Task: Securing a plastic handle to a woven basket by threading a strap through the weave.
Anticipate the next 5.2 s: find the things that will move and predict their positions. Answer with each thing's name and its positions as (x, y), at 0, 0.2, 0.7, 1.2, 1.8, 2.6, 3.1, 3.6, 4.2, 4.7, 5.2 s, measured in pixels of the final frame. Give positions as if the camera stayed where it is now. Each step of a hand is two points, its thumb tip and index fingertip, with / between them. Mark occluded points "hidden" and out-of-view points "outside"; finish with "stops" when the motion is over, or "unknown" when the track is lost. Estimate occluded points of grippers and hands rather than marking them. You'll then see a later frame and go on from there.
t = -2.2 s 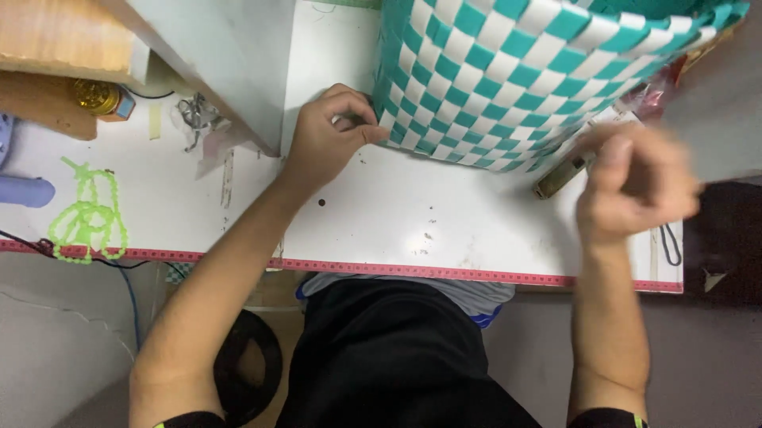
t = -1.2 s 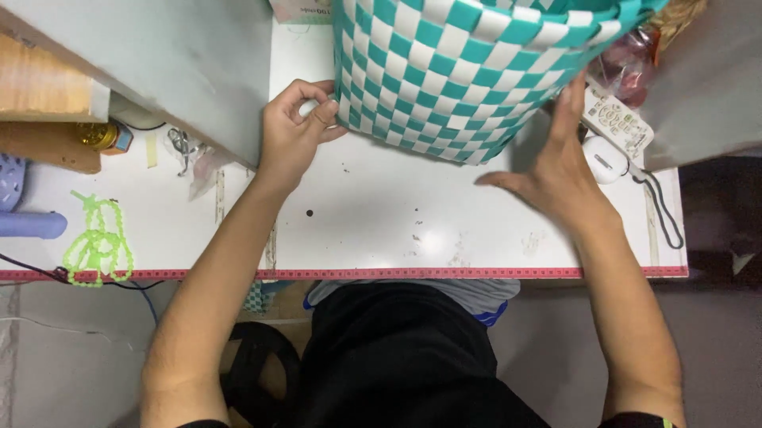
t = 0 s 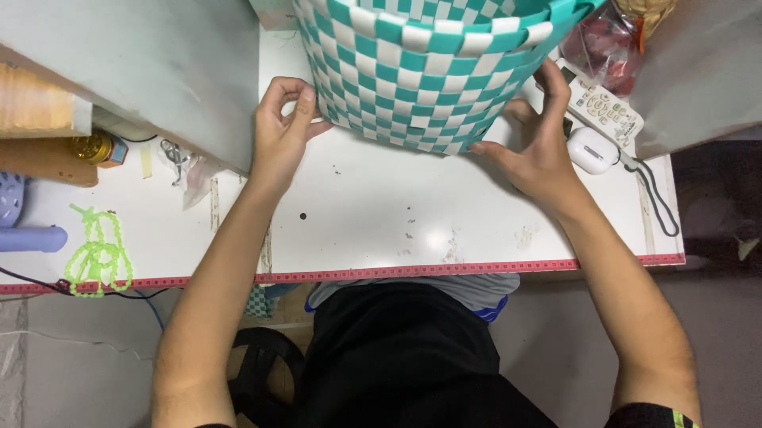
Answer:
left hand: (309, 89)/(312, 96) (313, 92)/(314, 99) (326, 100)/(330, 113) (326, 109)/(331, 124) (330, 119)/(333, 134) (306, 100)/(312, 118) (307, 98)/(317, 114) (316, 101)/(320, 119) (315, 101)/(317, 123) (309, 100)/(321, 115) (312, 98)/(326, 111)
right hand: (474, 148)/(541, 57) (470, 149)/(547, 53) (502, 117)/(532, 53) (511, 120)/(513, 65) (521, 118)/(506, 80) (513, 122)/(543, 50) (516, 111)/(539, 48) (512, 100)/(517, 57) (511, 124)/(511, 74) (501, 132)/(477, 124) (516, 129)/(497, 128)

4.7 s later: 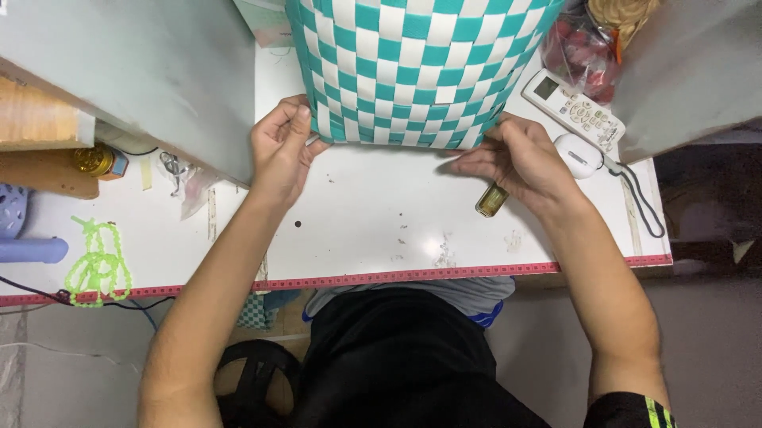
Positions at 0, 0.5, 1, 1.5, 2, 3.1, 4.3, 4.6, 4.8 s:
teal and white woven basket: (414, 67) (411, 68) (413, 65) (404, 63) (392, 62) (389, 59) (397, 67) (402, 70) (405, 69)
left hand: (301, 109)/(312, 123) (303, 107)/(317, 119) (306, 109)/(320, 119) (298, 109)/(311, 117) (288, 106)/(300, 112) (285, 102)/(301, 111) (287, 108)/(302, 115) (291, 106)/(307, 114) (293, 108)/(307, 115)
right hand: (484, 135)/(462, 128) (498, 132)/(481, 132) (509, 116)/(489, 123) (500, 109)/(479, 115) (473, 134)/(543, 47) (472, 130)/(487, 99) (467, 132)/(478, 111) (475, 132)/(486, 119) (478, 133)/(493, 120)

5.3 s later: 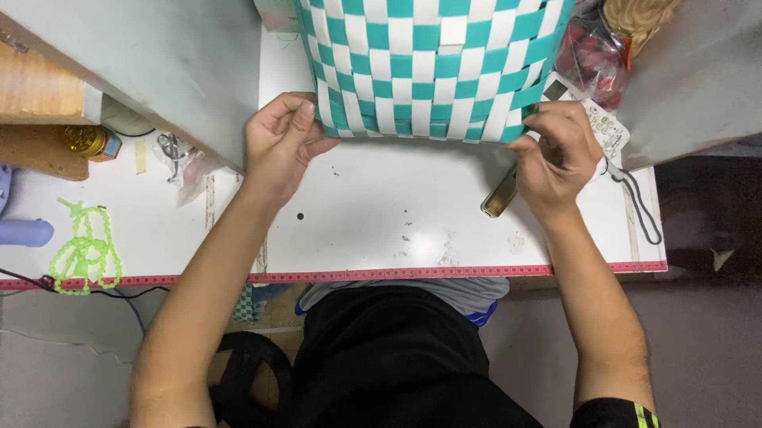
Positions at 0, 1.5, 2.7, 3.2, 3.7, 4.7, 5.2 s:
teal and white woven basket: (429, 65) (415, 56) (421, 54) (420, 55) (433, 60) (431, 62) (442, 67)
teal plastic strap: hidden hidden hidden hidden hidden (634, 158) (599, 148)
left hand: (307, 108)/(316, 110) (344, 126)/(301, 93) (340, 126)/(306, 94) (336, 124)/(303, 82) (333, 124)/(305, 75) (326, 124)/(296, 67) (333, 127)/(306, 71)
right hand: (507, 137)/(527, 120) (494, 134)/(502, 107) (489, 139)/(507, 117) (475, 139)/(500, 106) (472, 156)/(494, 146) (607, 125)/(547, 159) (596, 113)/(526, 127)

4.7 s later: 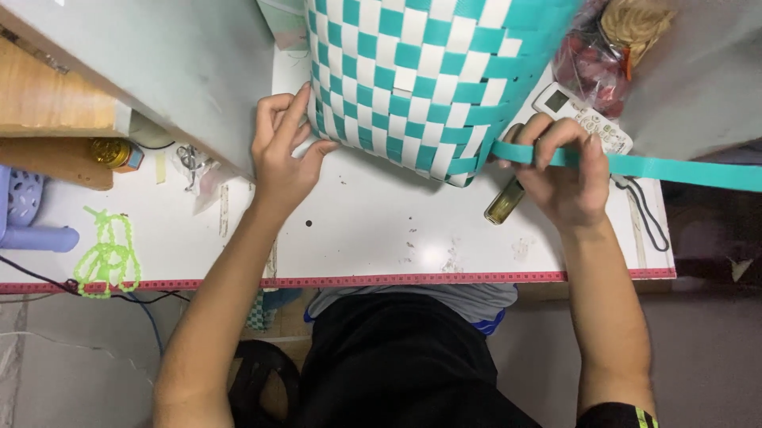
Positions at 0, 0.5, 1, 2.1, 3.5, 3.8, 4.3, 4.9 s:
teal and white woven basket: (429, 77) (441, 81) (456, 76) (475, 73) (486, 69) (488, 71) (497, 73) (494, 78)
teal plastic strap: (625, 165) (594, 156) (605, 135) (570, 133) (588, 106) (588, 107) (585, 106) hidden
left hand: (332, 137)/(304, 84) (339, 140)/(313, 88) (377, 164)/(344, 134) (376, 149)/(371, 151) (369, 130)/(374, 129) (374, 138)/(390, 138) (380, 142)/(374, 152) (407, 175)/(395, 167)
right hand: (598, 134)/(543, 167) (588, 123)/(523, 137) (598, 94)/(596, 96) (547, 94)/(546, 81) (558, 87)/(548, 87) (562, 87)/(555, 85) (562, 87)/(561, 83) (541, 96)/(545, 84)

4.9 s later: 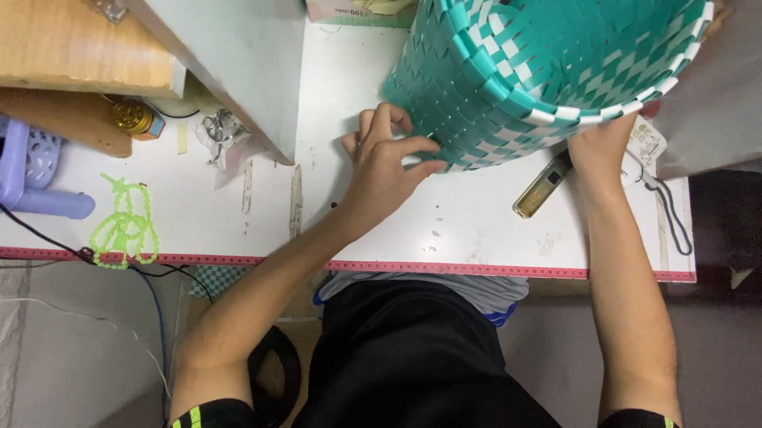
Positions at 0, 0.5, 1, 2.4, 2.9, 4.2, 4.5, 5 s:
teal and white woven basket: (542, 69) (517, 69) (484, 74) (526, 72) (518, 70) (516, 68) (510, 68) (521, 65)
teal plastic strap: hidden hidden (458, 173) (483, 233) (514, 175) (503, 164) (497, 169) (455, 158)
left hand: (440, 165)/(429, 157) (449, 172)/(424, 184) (456, 184)/(448, 189) (450, 179)/(440, 185) (434, 159)/(434, 165) (425, 137)/(416, 144) (416, 133)/(405, 137) (408, 133)/(408, 137)
right hand: (584, 92)/(590, 80) (497, 159)/(609, 108) (461, 150)/(560, 84) (494, 267)/(510, 274) (570, 179)/(572, 194) (529, 162)/(538, 169) (511, 177)/(524, 180) (468, 164)/(469, 168)

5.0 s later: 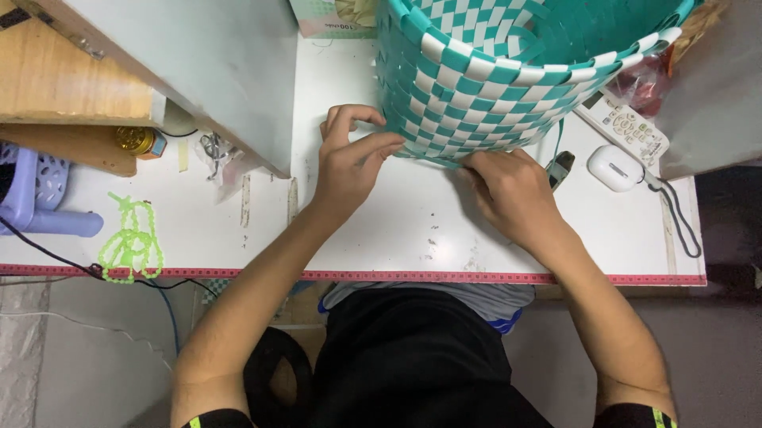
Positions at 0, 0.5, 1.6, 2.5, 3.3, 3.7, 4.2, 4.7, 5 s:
teal and white woven basket: (512, 69) (518, 63) (490, 59) (482, 55) (485, 57) (497, 63) (482, 67) (495, 65) (432, 70)
teal plastic strap: (450, 164) (431, 191) (426, 167) (385, 155) (376, 137) (375, 134) (341, 135) (340, 152) (333, 169)
left hand: (400, 142)/(400, 145) (423, 186)/(411, 184) (411, 192)/(427, 183) (375, 173)/(375, 179) (385, 164)/(400, 140) (402, 152)/(398, 145) (397, 149)/(393, 150) (405, 162)/(398, 154) (373, 163)/(356, 166)
right hand: (463, 170)/(464, 173) (450, 174)/(449, 175) (427, 166)/(419, 150) (411, 142)/(414, 141) (413, 149)/(415, 143) (421, 160)/(421, 149) (425, 154)/(423, 141) (419, 162)/(421, 154) (424, 168)/(421, 166)

